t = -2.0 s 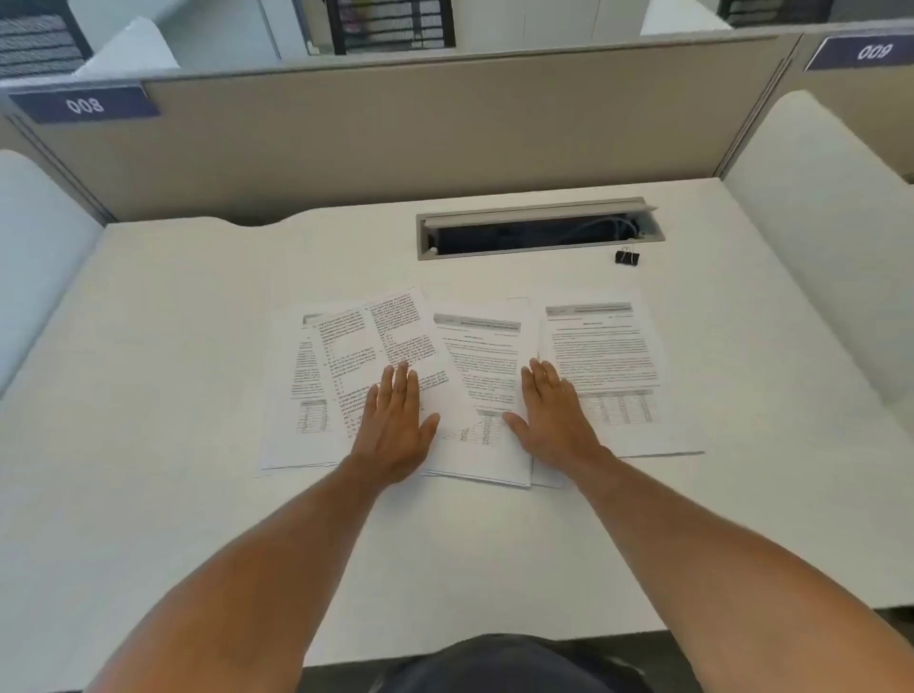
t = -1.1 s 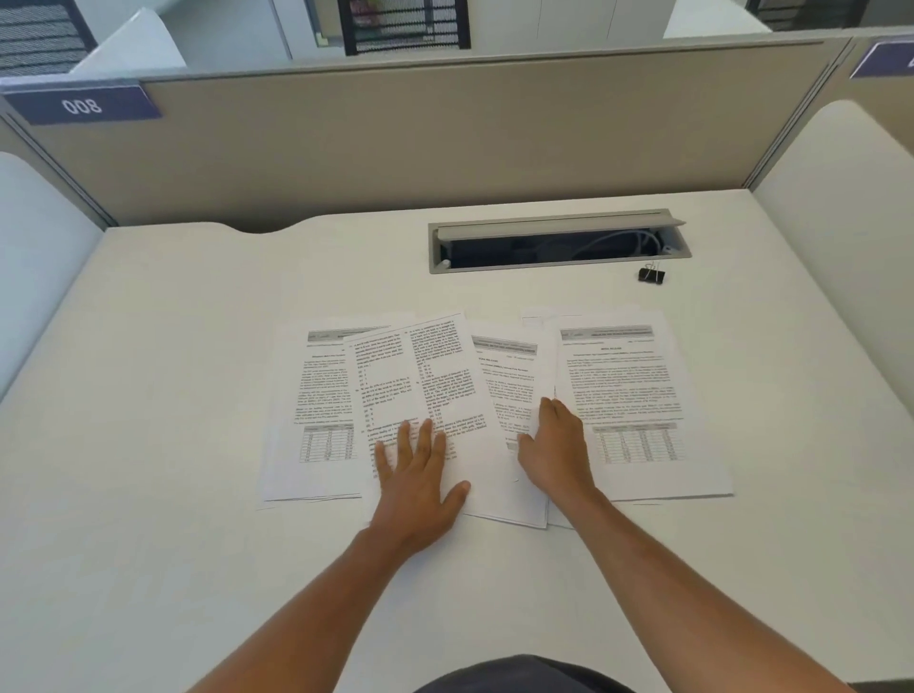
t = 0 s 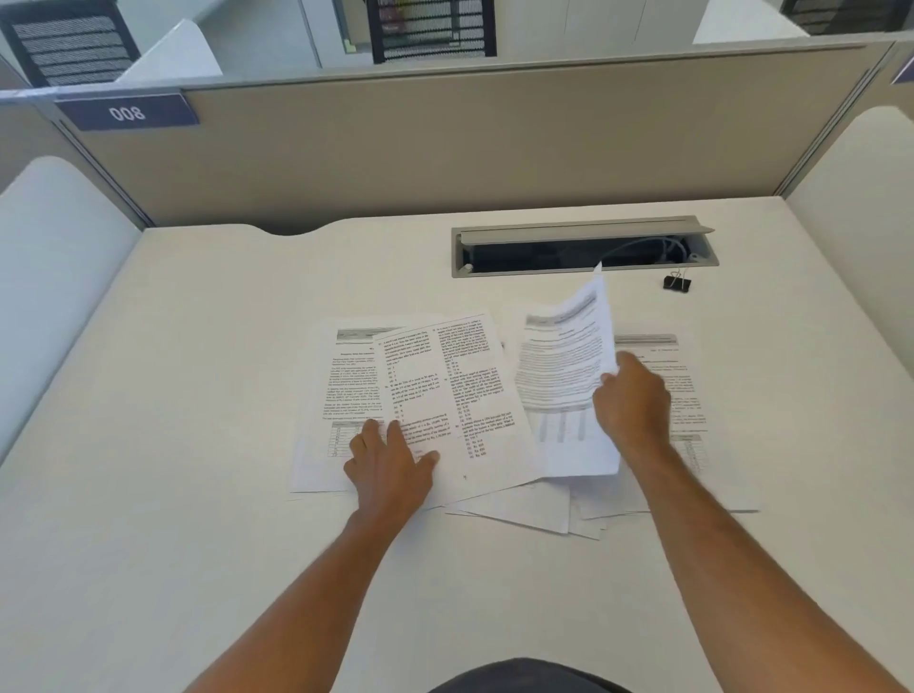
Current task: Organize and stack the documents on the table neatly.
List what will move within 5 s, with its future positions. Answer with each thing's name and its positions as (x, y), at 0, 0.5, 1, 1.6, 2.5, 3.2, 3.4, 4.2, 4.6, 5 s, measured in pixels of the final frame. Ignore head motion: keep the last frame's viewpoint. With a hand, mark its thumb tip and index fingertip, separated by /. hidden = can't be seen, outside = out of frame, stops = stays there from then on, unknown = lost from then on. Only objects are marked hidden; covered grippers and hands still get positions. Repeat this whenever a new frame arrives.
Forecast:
printed sheet with two text columns: (457, 406) (428, 398) (394, 385) (377, 353) hidden hidden hidden hidden hidden hidden
printed sheet with a table: (563, 383) (559, 279) (488, 371) (455, 412) (488, 416) (489, 417) (489, 416) (492, 416) (522, 417) (539, 433)
stack of printed papers: (348, 402) (348, 402) (348, 402) (348, 402) (348, 402) (361, 404) (358, 398) (301, 323) (400, 385) (451, 425)
left hand: (435, 452)/(394, 426) (430, 453)/(396, 417) (399, 455)/(395, 425) (391, 433)/(379, 405) (369, 435)/(317, 424) (331, 421)/(308, 406) (326, 415)/(321, 414) (269, 381)/(277, 357) (353, 415)/(361, 405) (414, 443)/(411, 434)
right hand: (613, 383)/(613, 369) (616, 304)/(614, 283) (548, 369)/(546, 353) (501, 411)/(521, 394) (539, 423)/(533, 423) (538, 424)/(531, 422) (537, 423)/(532, 422) (544, 424)/(533, 423) (540, 419)/(531, 415) (520, 399)/(526, 403)

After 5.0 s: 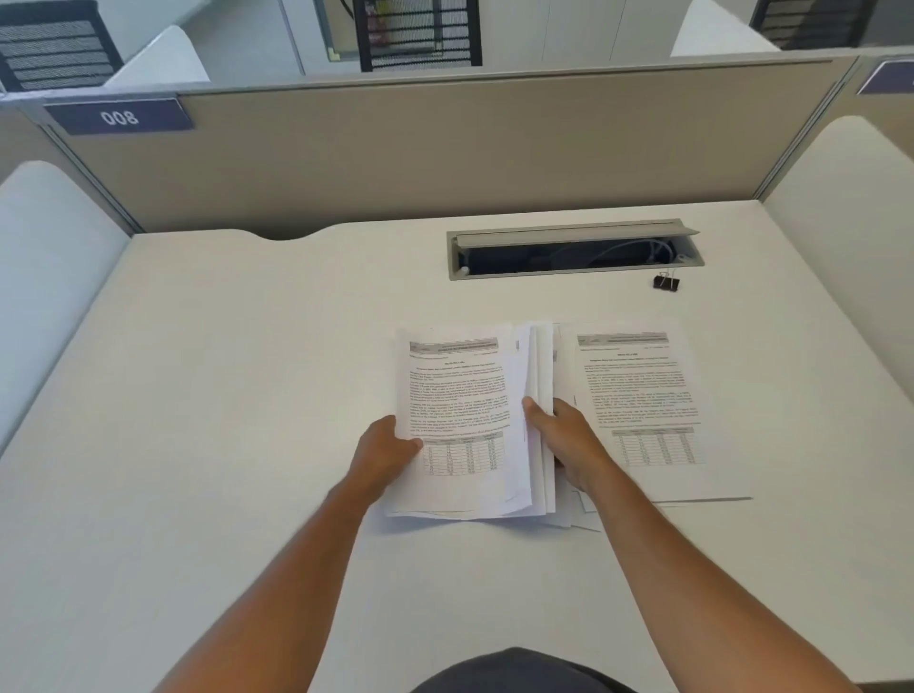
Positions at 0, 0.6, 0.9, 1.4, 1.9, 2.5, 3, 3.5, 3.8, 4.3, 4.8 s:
stack of printed papers: (463, 420) (487, 406) (486, 357) (501, 354) (499, 351) (505, 428) (504, 426) (457, 407) (471, 400) (532, 416) (566, 421)
stack of printed papers: (646, 404) (646, 404) (646, 404) (646, 404) (646, 404) (646, 404) (646, 404) (647, 403) (609, 400) stops
left hand: (419, 442)/(416, 433) (428, 412)/(392, 386) (419, 366)/(418, 347) (448, 402)/(421, 367) (434, 384)/(424, 374) (444, 428)/(442, 429) (452, 425)/(438, 404) (396, 423)/(397, 410) (411, 423)/(412, 408) (458, 431)/(462, 419) (481, 432)/(482, 425)
right hand: (524, 395)/(528, 400) (542, 408)/(534, 389) (546, 379)/(536, 358) (535, 381)/(539, 353) (530, 380)/(530, 356) (536, 439)/(543, 429) (537, 438)/(538, 429) (569, 421)/(602, 402) (558, 438)/(570, 404) (615, 420)/(661, 415) (603, 429)/(649, 425)

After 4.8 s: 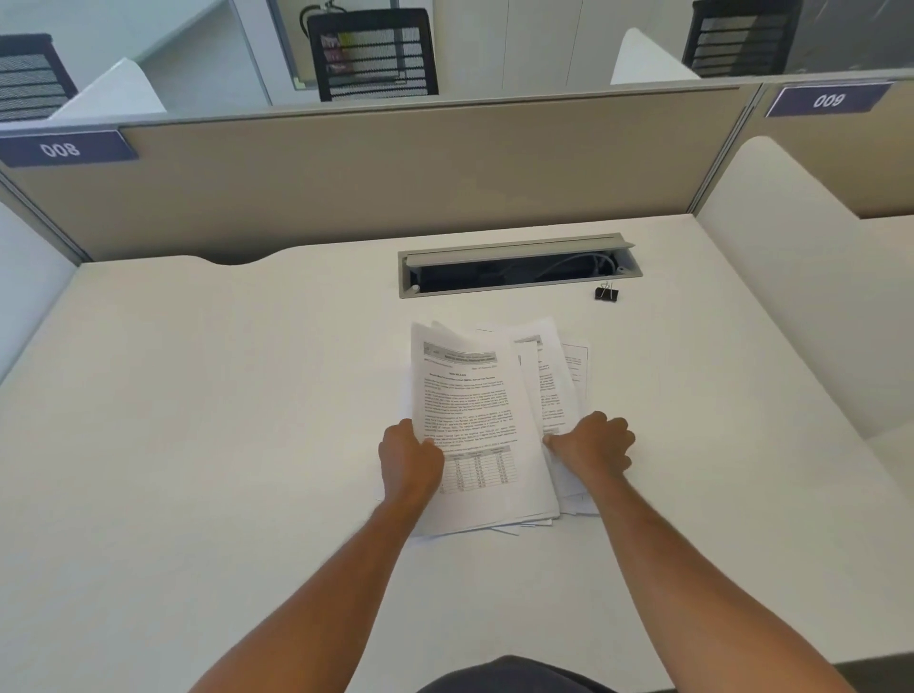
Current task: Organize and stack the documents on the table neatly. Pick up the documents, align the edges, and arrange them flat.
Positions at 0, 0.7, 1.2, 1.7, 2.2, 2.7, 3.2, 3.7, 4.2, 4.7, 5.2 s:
stack of printed papers: (474, 429) (481, 430) (487, 421) (491, 434) (483, 442) (484, 438) (474, 341) stops
stack of printed papers: (557, 412) (560, 403) (560, 397) (562, 381) (558, 395) (544, 375) hidden hidden hidden hidden hidden
left hand: (424, 446)/(426, 440) (439, 442)/(430, 423) (445, 447)/(442, 427) (463, 445)/(459, 426) (428, 449)/(432, 433) (436, 445)/(436, 424) (423, 383)/(401, 352) (431, 381)/(398, 341) (430, 331)/(366, 271) (419, 304)/(414, 269) (382, 294)/(381, 270)
right hand: (546, 437)/(591, 431) (562, 438)/(575, 429) (566, 402)/(577, 406) (550, 390)/(550, 406) (545, 425)/(542, 421) (533, 418)/(529, 401) (532, 353)/(539, 335) (516, 360)/(527, 332) (521, 351)/(520, 331) stops

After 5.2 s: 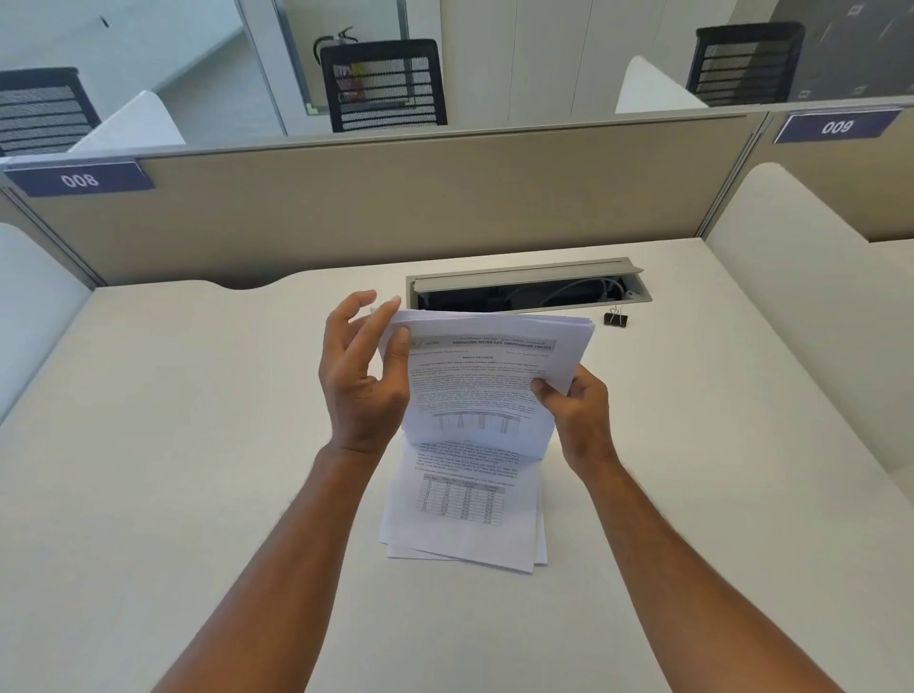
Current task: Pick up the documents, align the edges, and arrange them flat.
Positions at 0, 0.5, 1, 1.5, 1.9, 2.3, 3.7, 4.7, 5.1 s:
stack of printed papers: (480, 381) (478, 379) (476, 369) (473, 384) (500, 371) (501, 449) (484, 448) (464, 391) (465, 381)
thin pile of printed papers: (466, 493) (466, 493) (466, 493) (466, 493) (466, 493) (422, 453) (486, 552) hidden hidden
left hand: (389, 329)/(388, 306) (405, 339)/(363, 294) (412, 391)/(408, 372) (412, 426)/(416, 410) (394, 408)/(396, 392) (406, 465)/(398, 441) (420, 466)/(415, 453) (413, 418)/(395, 383) (399, 395)/(403, 378)
right hand: (532, 381)/(531, 360) (531, 380)/(530, 358) (525, 373)/(528, 350) (517, 404)/(518, 390) (550, 390)/(547, 379) (545, 456)/(547, 454) (532, 454)/(534, 439) (504, 407)/(514, 371) (522, 372)/(552, 323)

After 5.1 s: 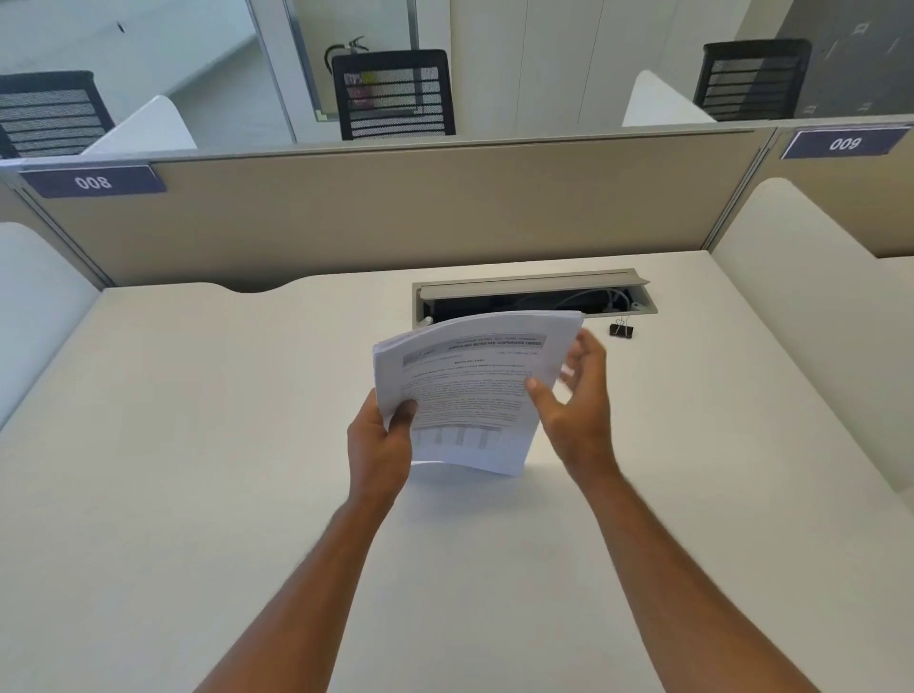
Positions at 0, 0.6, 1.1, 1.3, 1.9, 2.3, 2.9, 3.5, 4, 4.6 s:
stack of printed papers: (471, 390) (460, 392) (440, 426) (442, 435) (442, 423) (437, 424) (427, 469) (433, 436) (430, 445) (447, 413)
left hand: (405, 403)/(409, 386) (345, 387)/(345, 388) (338, 431)/(343, 417) (352, 458)/(355, 441) (356, 470)/(358, 458) (354, 475)/(358, 461) (342, 461)/(349, 446) (373, 471)/(362, 450) (382, 455)/(389, 432) (391, 455)/(400, 441)
right hand: (529, 382)/(560, 334) (557, 347)/(541, 350) (540, 416)/(530, 407) (525, 439)/(518, 423) (515, 443)/(510, 422) (515, 445)/(509, 425) (514, 465)/(502, 449) (474, 452)/(468, 431) (485, 448)/(473, 428) (493, 438)/(485, 418)

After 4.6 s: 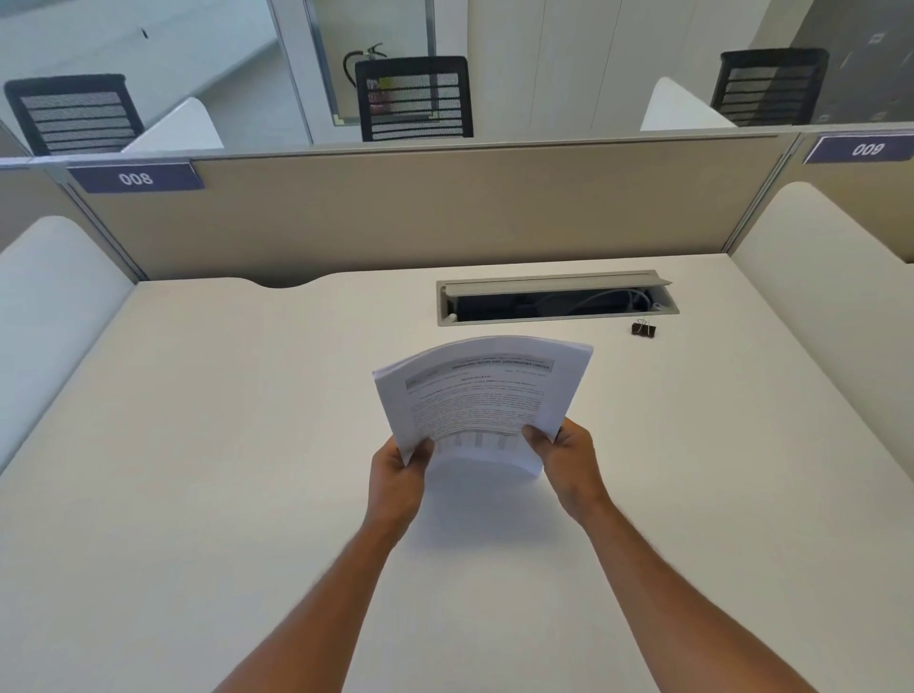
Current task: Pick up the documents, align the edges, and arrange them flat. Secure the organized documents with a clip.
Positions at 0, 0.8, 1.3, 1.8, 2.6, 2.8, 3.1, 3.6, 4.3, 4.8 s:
black binder clip: (644, 330) (644, 330) (644, 330) (644, 330) (638, 324) (636, 339) (626, 349) (562, 363) (454, 353) (449, 361)
stack of printed papers: (480, 403) (479, 458) (500, 451) (506, 449) (506, 445) (505, 444) (502, 447) (494, 467) (485, 472) (481, 471)
left hand: (425, 442)/(434, 429) (411, 430)/(423, 424) (434, 416)/(447, 409) (447, 398)/(452, 390) (451, 391)/(429, 362) (450, 390)/(429, 360) (448, 394)/(425, 364) (437, 414)/(410, 376) (432, 420)/(438, 385) (431, 418)/(432, 381)
right hand: (525, 428)/(517, 408) (530, 476)/(519, 460) (549, 470)/(538, 454) (558, 459)/(549, 452) (645, 325)/(645, 316) (646, 332)/(638, 335) (629, 346)/(632, 350) (570, 360)/(568, 350) (464, 359)/(458, 332) (457, 366)/(449, 341)

